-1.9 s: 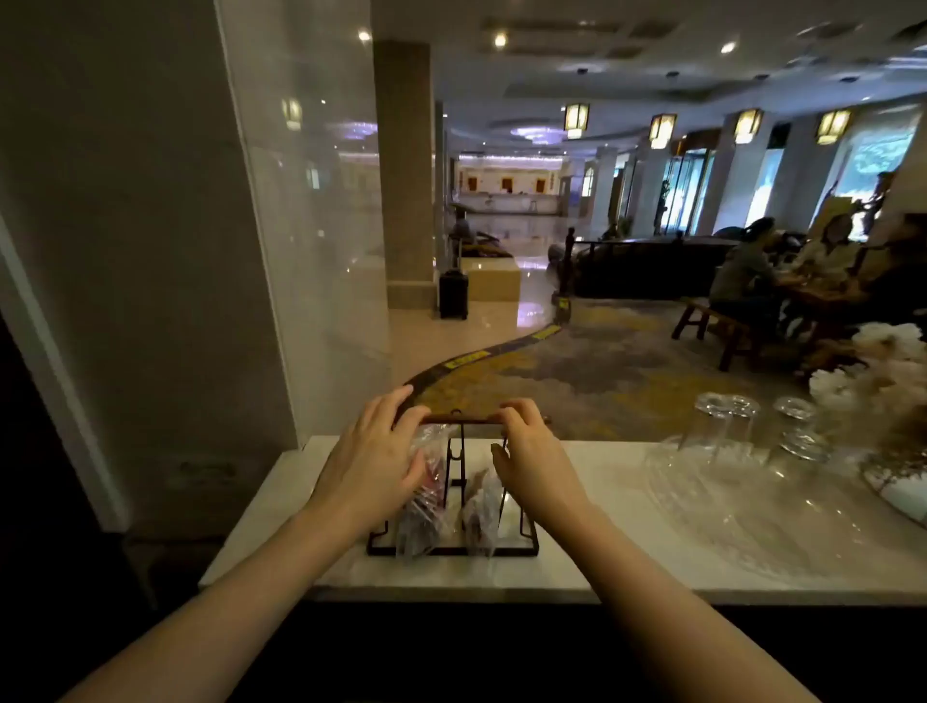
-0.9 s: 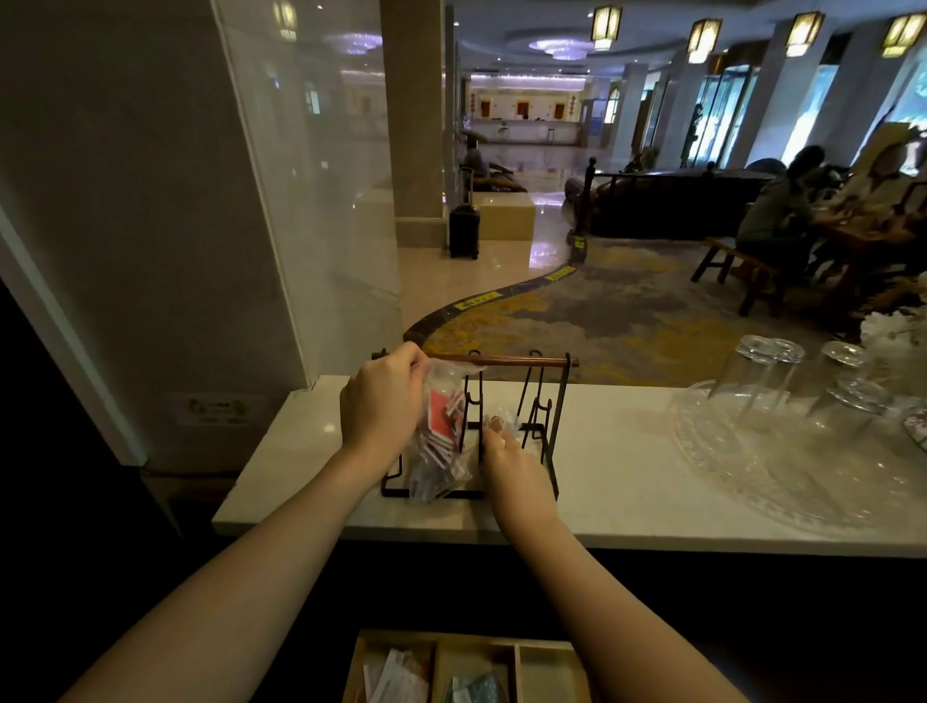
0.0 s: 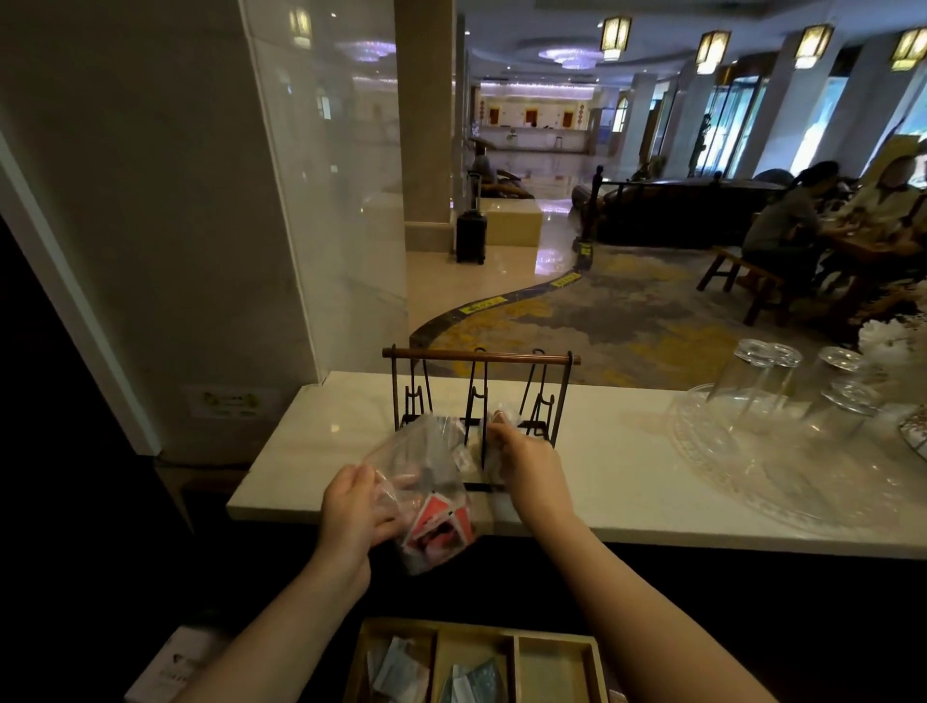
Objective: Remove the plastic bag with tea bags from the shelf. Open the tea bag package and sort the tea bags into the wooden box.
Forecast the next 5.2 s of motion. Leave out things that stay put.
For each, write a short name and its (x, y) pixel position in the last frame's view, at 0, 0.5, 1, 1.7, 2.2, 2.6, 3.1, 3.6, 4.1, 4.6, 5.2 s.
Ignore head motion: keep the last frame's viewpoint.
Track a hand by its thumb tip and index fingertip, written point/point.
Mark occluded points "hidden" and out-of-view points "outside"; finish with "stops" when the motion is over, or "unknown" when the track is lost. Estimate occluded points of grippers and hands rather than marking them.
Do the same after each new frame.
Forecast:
clear plastic bag of red tea bags: (426, 496) (453, 569) (441, 644) (399, 664) (414, 578) outside outside outside outside outside outside
clear plastic bag of orange-and-white tea bags: (498, 442) (462, 495) (411, 585) (417, 581) outside outside outside outside stops
clear plastic bag of green-and-white tea bags: hidden hidden (445, 449) (433, 448) (428, 624) outside outside outside outside outside outside
left hand: (369, 464)/(391, 467) (404, 476)/(425, 478) (413, 549)/(421, 543) (392, 556)/(376, 540) (389, 645)/(412, 608) outside outside outside outside outside outside
right hand: (503, 454)/(489, 418) (507, 482)/(494, 468) (436, 538)/(423, 528) (437, 436)/(434, 442) (476, 592)/(469, 598) outside outside outside outside outside outside

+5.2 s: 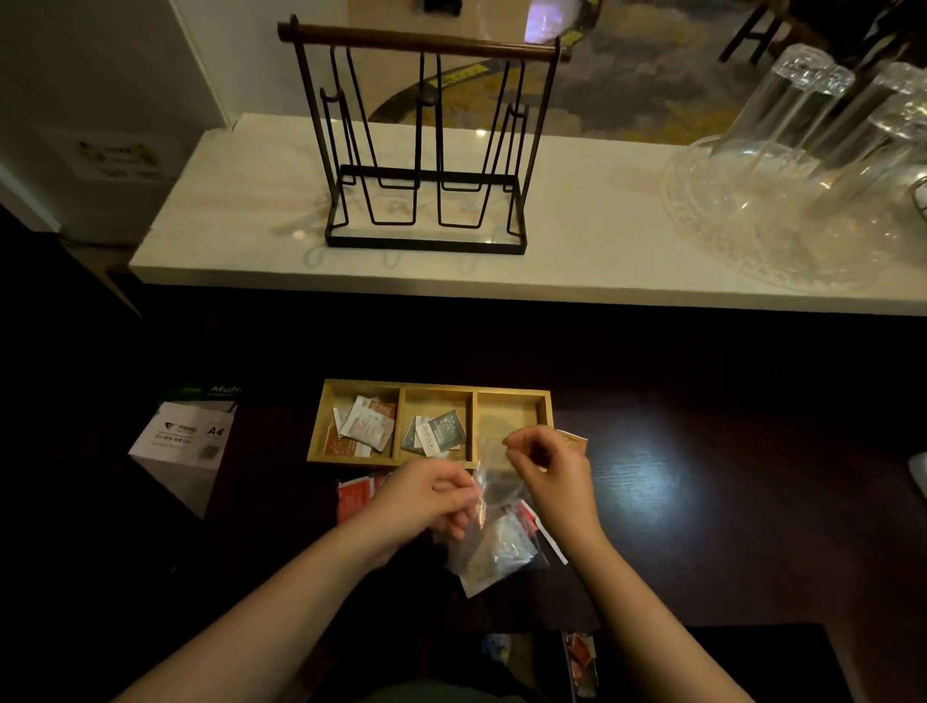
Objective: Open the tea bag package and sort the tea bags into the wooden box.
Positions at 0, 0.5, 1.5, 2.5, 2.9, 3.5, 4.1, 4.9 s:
clear plastic bag of green-and-white tea bags: (481, 507) (454, 504) (462, 504) (471, 485) (467, 486) (468, 460) (405, 417) (355, 410)
left hand: (474, 495)/(479, 499) (474, 466)/(476, 465) (476, 475)/(480, 481) (476, 446)/(471, 457) (470, 450)/(464, 458) (432, 423)/(434, 422) (370, 410)/(388, 429) (283, 382)/(287, 417)
right hand: (510, 453)/(506, 447) (474, 461)/(472, 448) (476, 474)/(464, 456) (484, 450)/(478, 456) (479, 453)/(473, 462) (493, 414)/(494, 398) (408, 369)/(413, 369) (445, 386)/(445, 383)

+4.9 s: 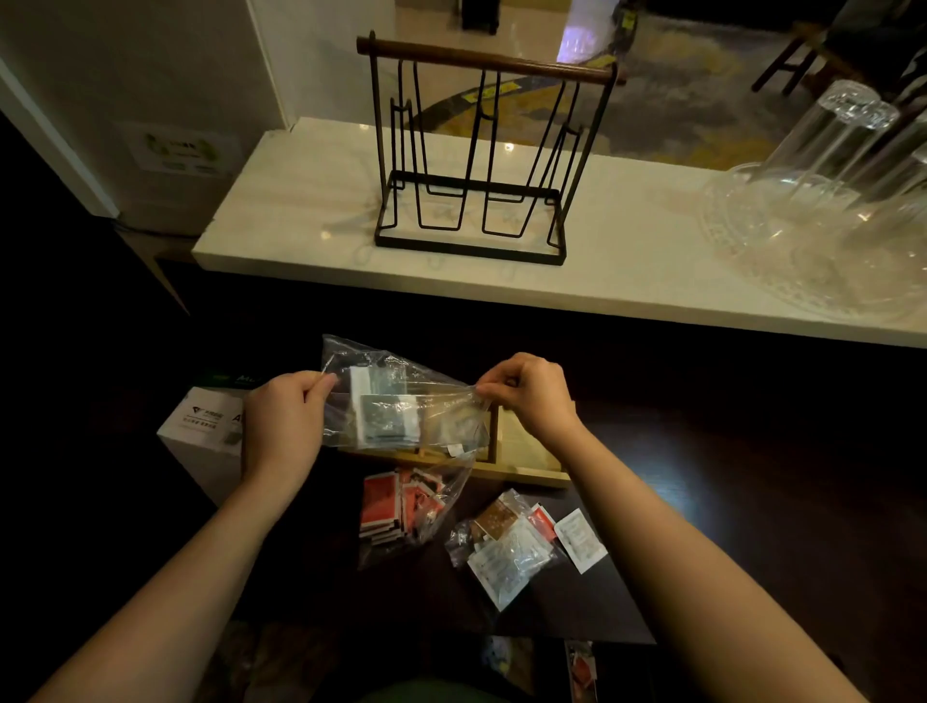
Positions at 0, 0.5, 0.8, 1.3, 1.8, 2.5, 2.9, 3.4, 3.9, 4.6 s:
clear plastic bag of red tea bags: (406, 504) (406, 504) (406, 504) (406, 504) (406, 504) (414, 496) (437, 498) (416, 496) (422, 500) (416, 506)
clear plastic bag of green-and-white tea bags: (398, 401) (423, 397) (426, 392) (437, 385) (442, 386) (657, 414) (649, 431) (639, 431) (645, 441) (645, 441)
left hand: (328, 370)/(329, 404) (372, 354)/(363, 376) (395, 347)/(381, 366) (411, 348)/(397, 366) (408, 355)/(394, 369) (480, 505)/(460, 482) (443, 482)/(439, 485) (422, 469)/(419, 472) (430, 478)/(433, 481) (441, 471)/(436, 477)
right hand: (479, 387)/(479, 384) (491, 401)/(491, 401) (493, 403)/(489, 405) (496, 403)/(495, 402) (503, 406)/(504, 410) (652, 451)/(658, 437) (640, 466)/(636, 455) (626, 474)/(632, 448) (445, 472)/(443, 465) (440, 470)/(430, 458)

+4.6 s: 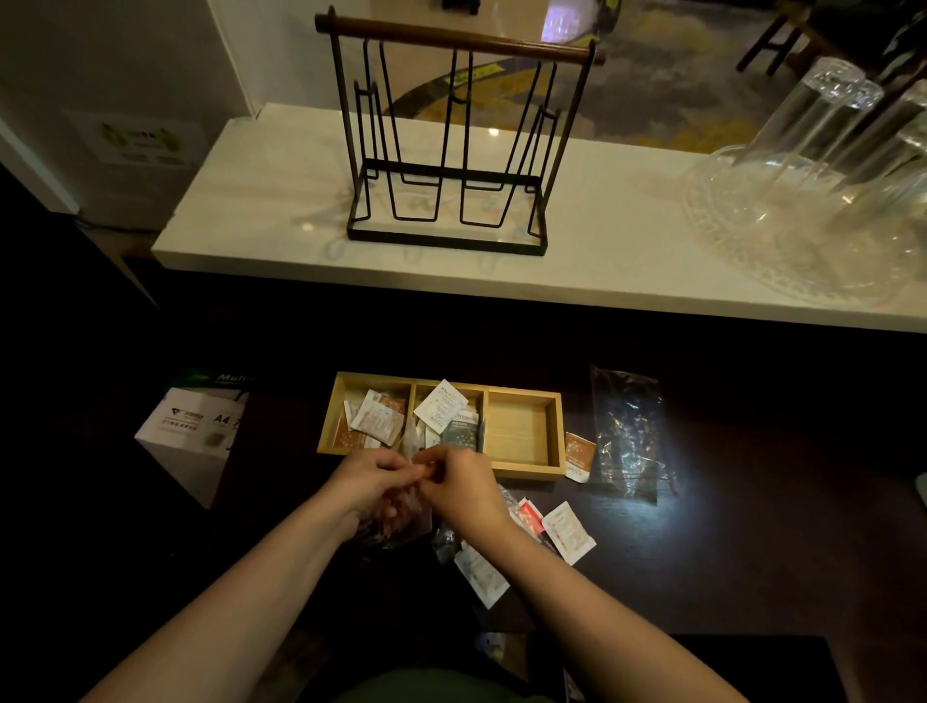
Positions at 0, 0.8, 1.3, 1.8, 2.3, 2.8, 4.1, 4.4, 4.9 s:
clear plastic bag of red tea bags: (395, 512) (405, 511) (392, 510) (404, 495) (400, 507) (378, 482) (481, 418) (490, 416) (504, 411)
left hand: (424, 471)/(419, 477) (418, 462)/(419, 474) (378, 470)/(371, 474) (397, 444)/(385, 455) (406, 443)/(396, 454) (335, 462)/(385, 482) (443, 364)/(443, 379) (460, 359)/(457, 372) (487, 351)/(486, 360)
right hand: (422, 470)/(413, 458) (425, 467)/(422, 473) (475, 453)/(471, 463) (454, 453)/(458, 433) (401, 474)/(401, 434) (376, 414)/(386, 415) (547, 410)/(542, 407) (550, 401)/(539, 393) (558, 409)/(543, 405)

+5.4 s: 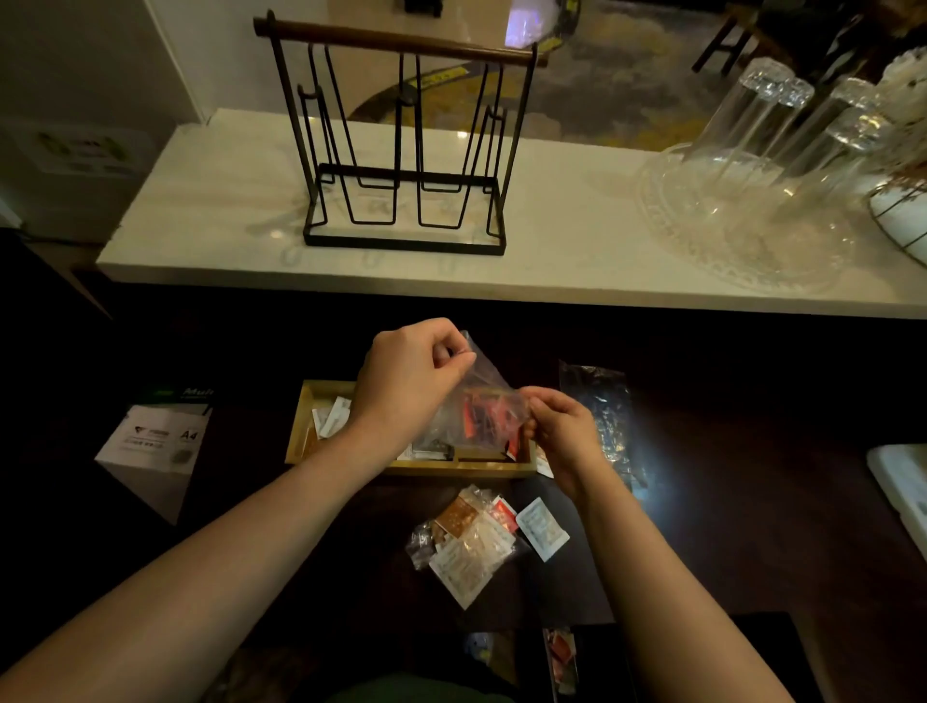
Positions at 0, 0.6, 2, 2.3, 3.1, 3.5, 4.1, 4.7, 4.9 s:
clear plastic bag of red tea bags: (475, 409) (475, 406) (568, 410) (559, 404) stops
clear plastic bag of orange-and-white tea bags: (463, 544) (463, 544) (472, 545) (467, 535) (385, 443) (375, 483) (390, 526) stops
left hand: (467, 351)/(465, 360) (464, 348)/(463, 357) (417, 574)/(472, 544) (437, 528)/(467, 509) (360, 474)/(348, 435) (359, 530)/(356, 496) (409, 459)/(394, 477) (411, 469)/(409, 470) (402, 466)/(405, 471)
right hand: (532, 405)/(514, 397) (528, 415)/(508, 412) (589, 458)/(603, 434) (557, 443)/(547, 433) (418, 473)/(413, 464) (429, 464)/(422, 461) (380, 484)/(391, 480) (384, 498)/(394, 497) (384, 494)/(391, 497)

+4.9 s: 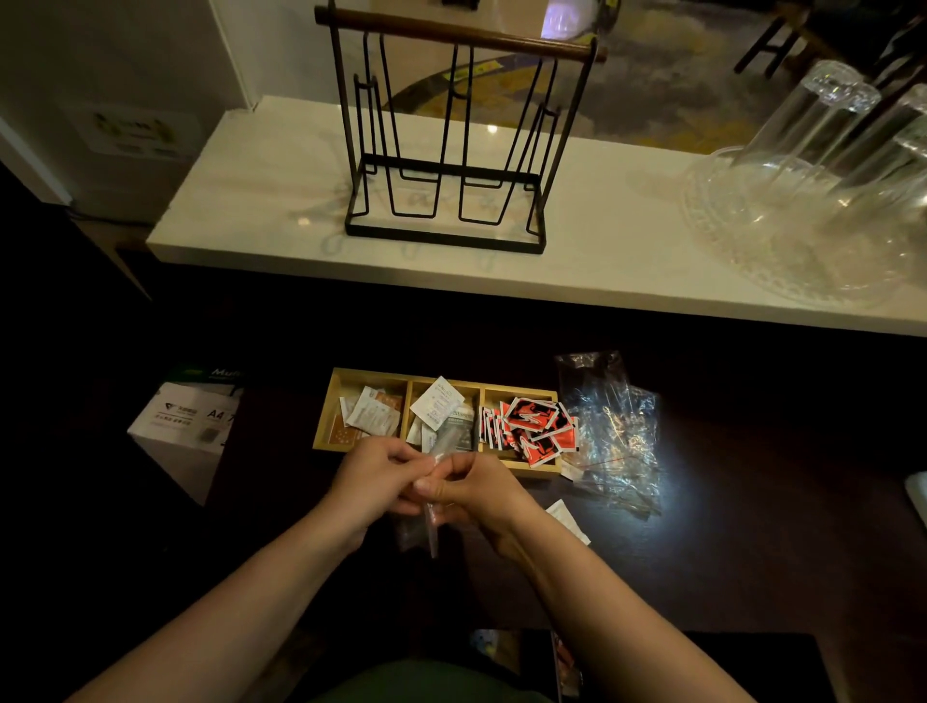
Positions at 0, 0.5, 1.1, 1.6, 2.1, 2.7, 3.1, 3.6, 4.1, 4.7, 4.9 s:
clear plastic bag of orange-and-white tea bags: (422, 516) (425, 507) (426, 504) (425, 505) (427, 480) (420, 490) (384, 443) (330, 412) (304, 387) (311, 371) (314, 361)
left hand: (432, 459)/(433, 464) (426, 453)/(431, 465) (424, 452)/(425, 474) (408, 439)/(422, 470) (380, 440)/(383, 468) (410, 438)/(408, 464) (359, 457)/(396, 478) (249, 417)/(272, 425) (197, 360)/(226, 360) (230, 328)/(253, 349) (244, 322)/(257, 346)
right hand: (413, 486)/(421, 489) (423, 487)/(420, 473) (423, 473)/(421, 464) (419, 461)/(420, 466) (486, 436)/(481, 440) (399, 478)/(399, 424) (366, 397)/(382, 387) (390, 355)/(387, 349) (391, 376)/(386, 371) (395, 389)/(392, 381) (398, 384)/(393, 381)

